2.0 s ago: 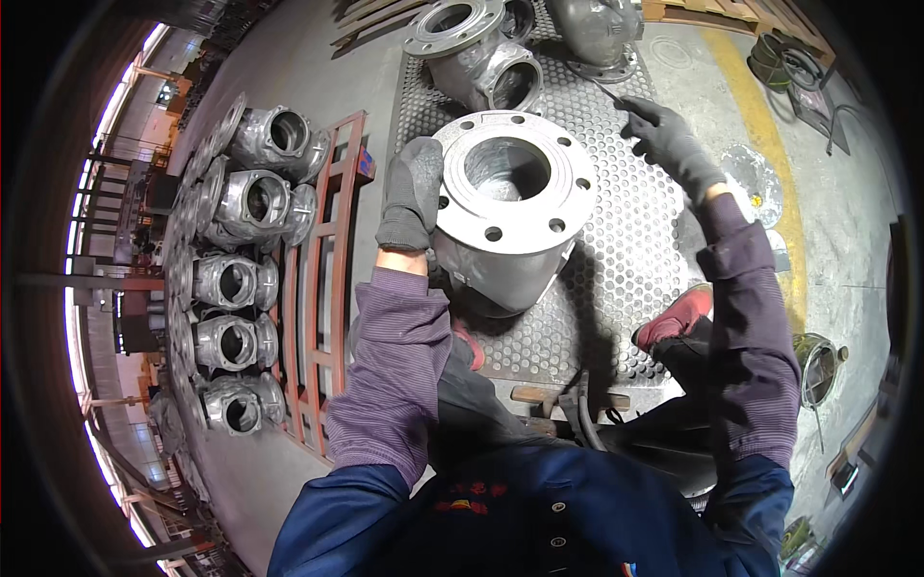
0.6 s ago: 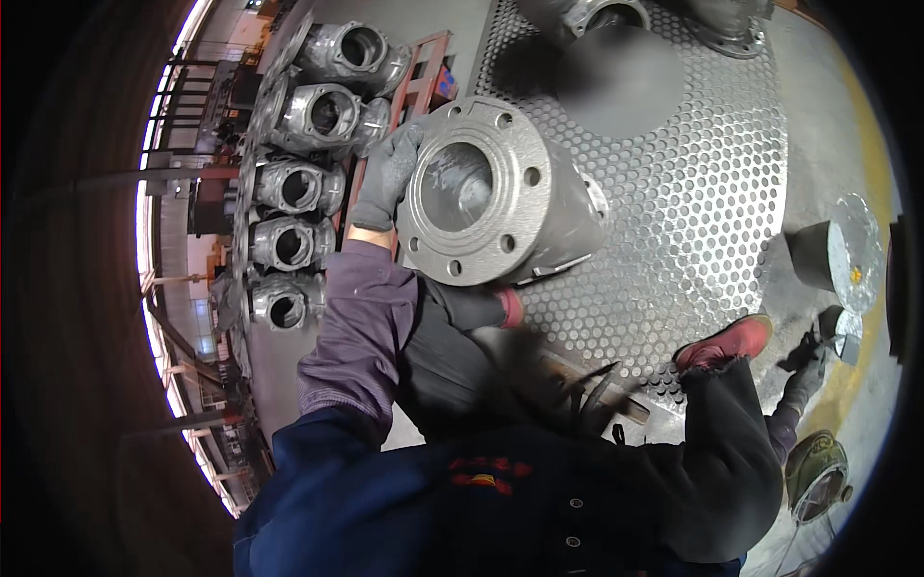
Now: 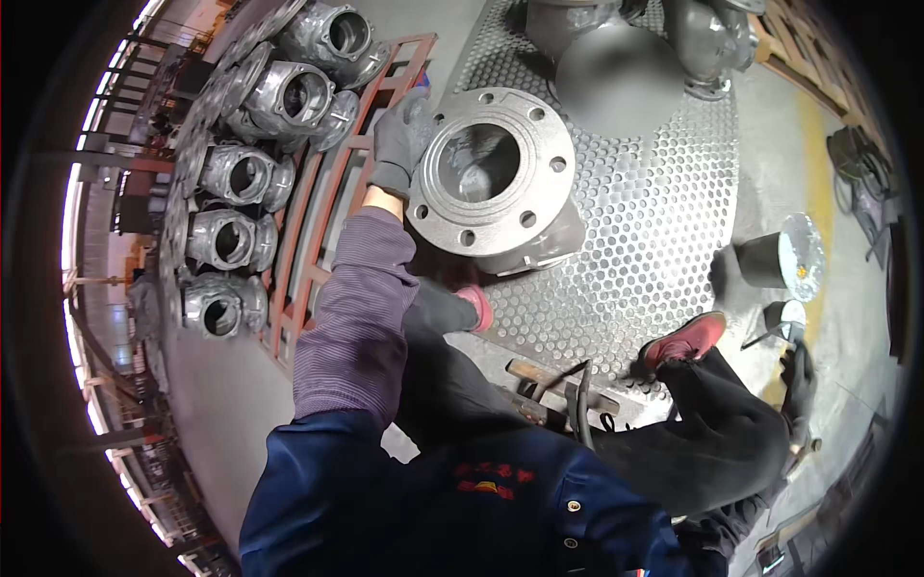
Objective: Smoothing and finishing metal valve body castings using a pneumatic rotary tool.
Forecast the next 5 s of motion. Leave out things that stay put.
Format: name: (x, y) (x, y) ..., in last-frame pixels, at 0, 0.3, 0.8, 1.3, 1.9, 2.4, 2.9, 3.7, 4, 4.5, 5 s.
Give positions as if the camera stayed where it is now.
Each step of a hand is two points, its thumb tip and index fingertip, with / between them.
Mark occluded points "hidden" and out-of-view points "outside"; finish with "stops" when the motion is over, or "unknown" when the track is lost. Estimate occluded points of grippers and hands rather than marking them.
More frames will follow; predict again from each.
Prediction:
flanged metal valve body casting: (495, 185) (476, 185) (476, 185) (476, 185) (525, 169) (524, 170) (516, 174) (512, 178) (506, 187) (505, 190) (509, 181)
pneumatic rotary tool with hose: hidden hidden (623, 351) (489, 270) (455, 122) (463, 97) (462, 103) (479, 110) (471, 133) (468, 144) (493, 147)
left hand: (428, 104)/(424, 97) (370, 128)/(370, 108) (466, 248)/(497, 265) (481, 255)/(543, 267) (458, 188)/(440, 179) (476, 188)/(436, 172) (436, 181)/(432, 166) (426, 189)/(429, 171) (424, 191)/(425, 168) (419, 190)/(427, 171) (427, 185)/(427, 182)
right hand: (800, 349)/(795, 341) (670, 381)/(690, 351) (610, 356)/(614, 336) (504, 316)/(507, 344) (462, 125)/(467, 124) (457, 87)/(461, 79) (457, 95)/(466, 90) (465, 113)/(461, 102) (464, 141)/(473, 130) (453, 155)/(460, 132) (496, 155)/(510, 144)

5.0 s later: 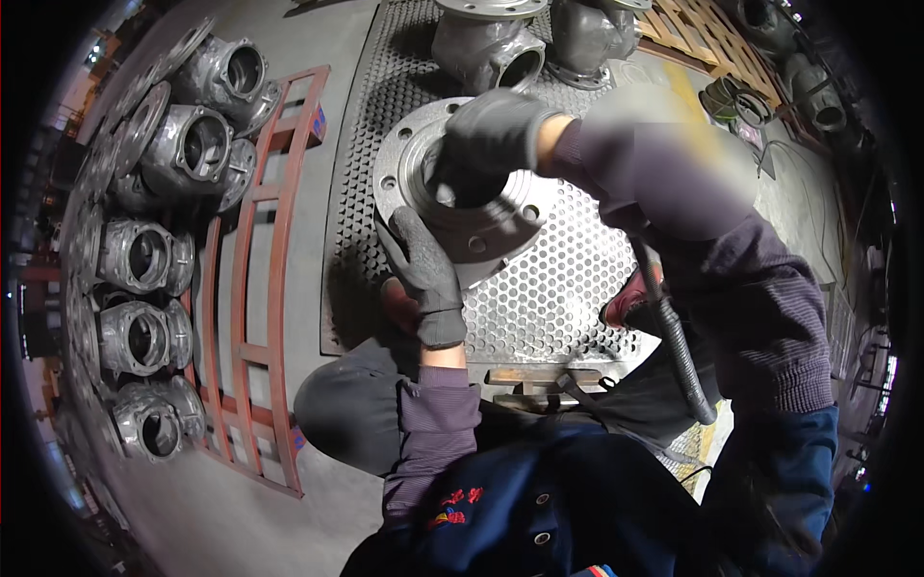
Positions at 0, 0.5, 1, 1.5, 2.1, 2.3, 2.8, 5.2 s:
pneumatic rotary tool with hose: (469, 156) (486, 179) (497, 165) (490, 178) (484, 169) (477, 171) (464, 167) (464, 135)
left hand: (397, 208)/(379, 210) (386, 217)/(375, 210) (390, 216)/(377, 210) (391, 222)/(372, 218) (392, 224)/(376, 216) (391, 222)/(374, 214) (391, 218)/(380, 206) (419, 197)/(397, 184)
right hand: (474, 164)/(486, 151) (482, 191)/(486, 185) (493, 175)/(495, 167) (501, 197)/(505, 195) (485, 189)/(485, 185) (481, 184)/(479, 176) (458, 183)/(465, 171) (469, 104)/(474, 95)

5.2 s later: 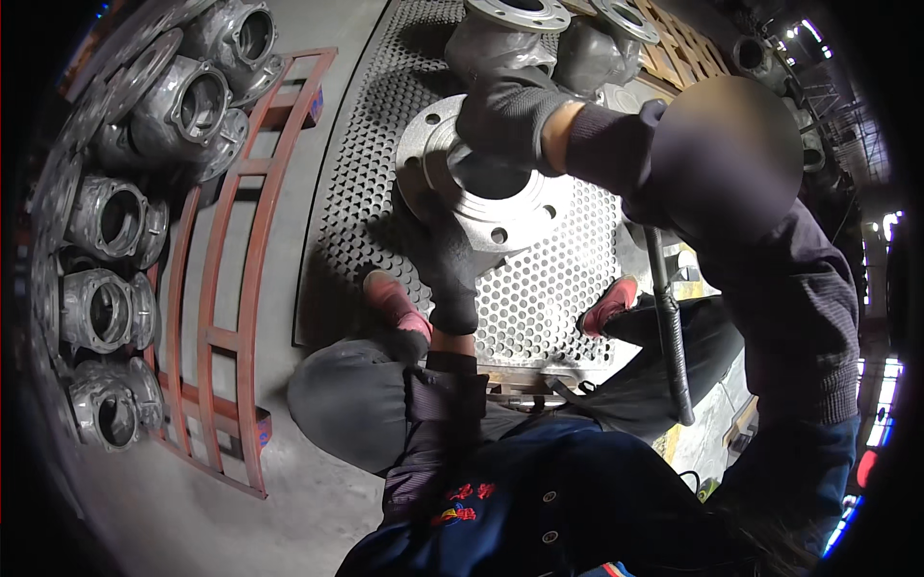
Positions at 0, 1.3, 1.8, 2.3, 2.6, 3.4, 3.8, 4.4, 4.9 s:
flanged metal valve body casting: (484, 185) (537, 201) (479, 186) (461, 150) (450, 141) (451, 156) (432, 161) (410, 160) (407, 158)
pneumatic rotary tool with hose: (484, 133) (599, 320) (550, 258) (498, 211) (493, 197) (563, 207) (497, 246) (492, 299) (534, 224)
left hand: (431, 187)/(405, 174) (569, 290)/(569, 254) (478, 179)/(470, 114) (479, 86)/(453, 57) (466, 71)/(435, 52) (464, 75)/(433, 53) (401, 99)/(379, 79) (375, 105)/(341, 87) (369, 74)/(354, 79)
right hand: (493, 103)/(501, 96) (606, 312)/(586, 336) (548, 258)/(539, 239) (495, 229)/(499, 205) (488, 213)/(486, 193) (564, 209)/(559, 201) (496, 240)/(484, 243) (485, 292)/(477, 285) (537, 219)/(518, 223)

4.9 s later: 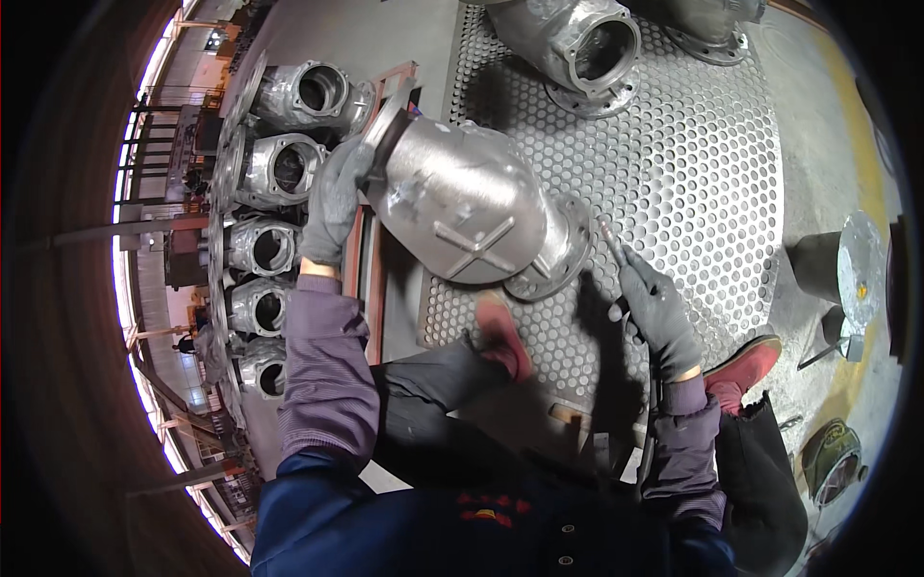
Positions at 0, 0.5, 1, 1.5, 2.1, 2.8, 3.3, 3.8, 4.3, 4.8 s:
flanged metal valve body casting: (462, 199) (548, 175) (556, 239) (456, 246) (466, 240) (465, 242) (453, 237) (453, 237) (453, 237) (474, 247)
pneumatic rotary tool with hose: (628, 271) (710, 260) (715, 316) (665, 304) (598, 312) (608, 278) (567, 303) (551, 421) (604, 455) hidden
left hand: (360, 151)/(369, 144) (530, 244)/(521, 131) (571, 288)/(590, 241) (427, 235)/(409, 211) (424, 258)/(420, 229) (401, 268)/(395, 236) (339, 309)/(360, 254) (568, 387)/(602, 409) (605, 385)/(606, 387) (369, 320)/(357, 275)
right hand: (624, 270)/(615, 263) (716, 270)/(712, 252) (716, 311)/(705, 298) (660, 301)/(657, 286) (600, 313)/(588, 299) (612, 296)/(597, 270) (571, 305)/(556, 302) (557, 428)/(536, 463) (618, 435)/(627, 415) (859, 378)/(863, 367)

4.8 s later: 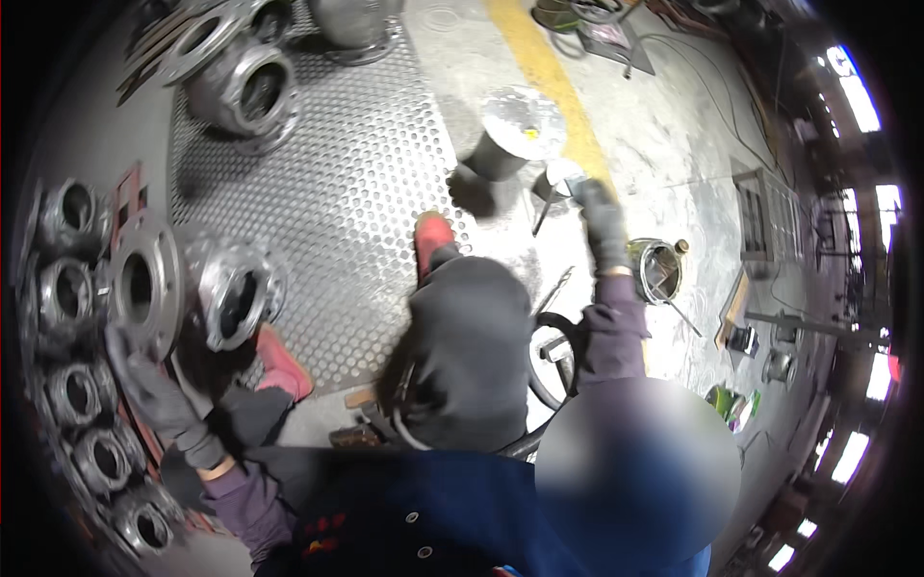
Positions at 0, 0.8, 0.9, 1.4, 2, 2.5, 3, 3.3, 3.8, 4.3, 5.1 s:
flanged metal valve body casting: (195, 288) (194, 290) (196, 287) (180, 278) (173, 287) (174, 296) (171, 306) (166, 311) (170, 292) stops
small thin spatula: (544, 211) (524, 151) (524, 148) hidden hidden hidden hidden hidden hidden hidden hidden
left hand: (134, 356)/(118, 329) (148, 299)/(141, 281) (155, 293)/(145, 276) (137, 320)/(135, 288) (113, 337)/(118, 297) (115, 334)/(122, 301) (114, 338)/(119, 305) (112, 340)/(116, 310) (228, 361)/(203, 327) (219, 353)/(219, 325) (178, 381)/(162, 366)
right hand: (578, 183)/(585, 179) (540, 184)/(533, 156) (543, 175)/(534, 154) (514, 140)/(497, 112) (267, 292)/(239, 287) (251, 283)/(229, 286) (217, 302)/(217, 278) (241, 281)/(232, 276) (340, 308)/(301, 298) (351, 308)/(315, 289) (292, 283)/(255, 266)

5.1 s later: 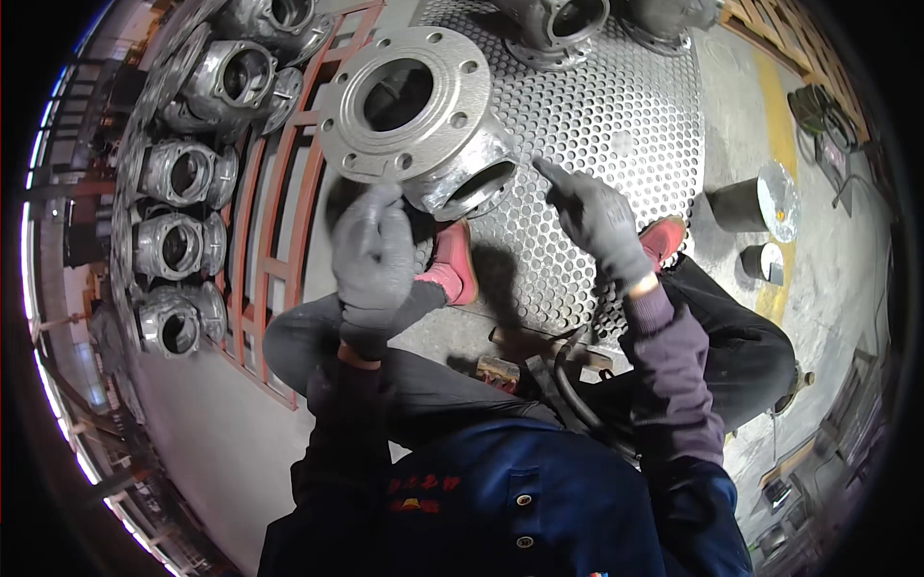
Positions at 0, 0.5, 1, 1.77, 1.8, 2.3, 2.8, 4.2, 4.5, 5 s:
left hand: (391, 216)/(380, 189) (391, 144)/(381, 105) stops
right hand: (563, 204)/(538, 165) (513, 156)/(493, 150) (509, 146)/(506, 147) (508, 142)/(511, 143) (511, 143)/(513, 143) (511, 143)/(505, 139) (505, 149)/(497, 152) (499, 149)/(504, 156) (512, 159)/(513, 159) (495, 150)/(509, 147)

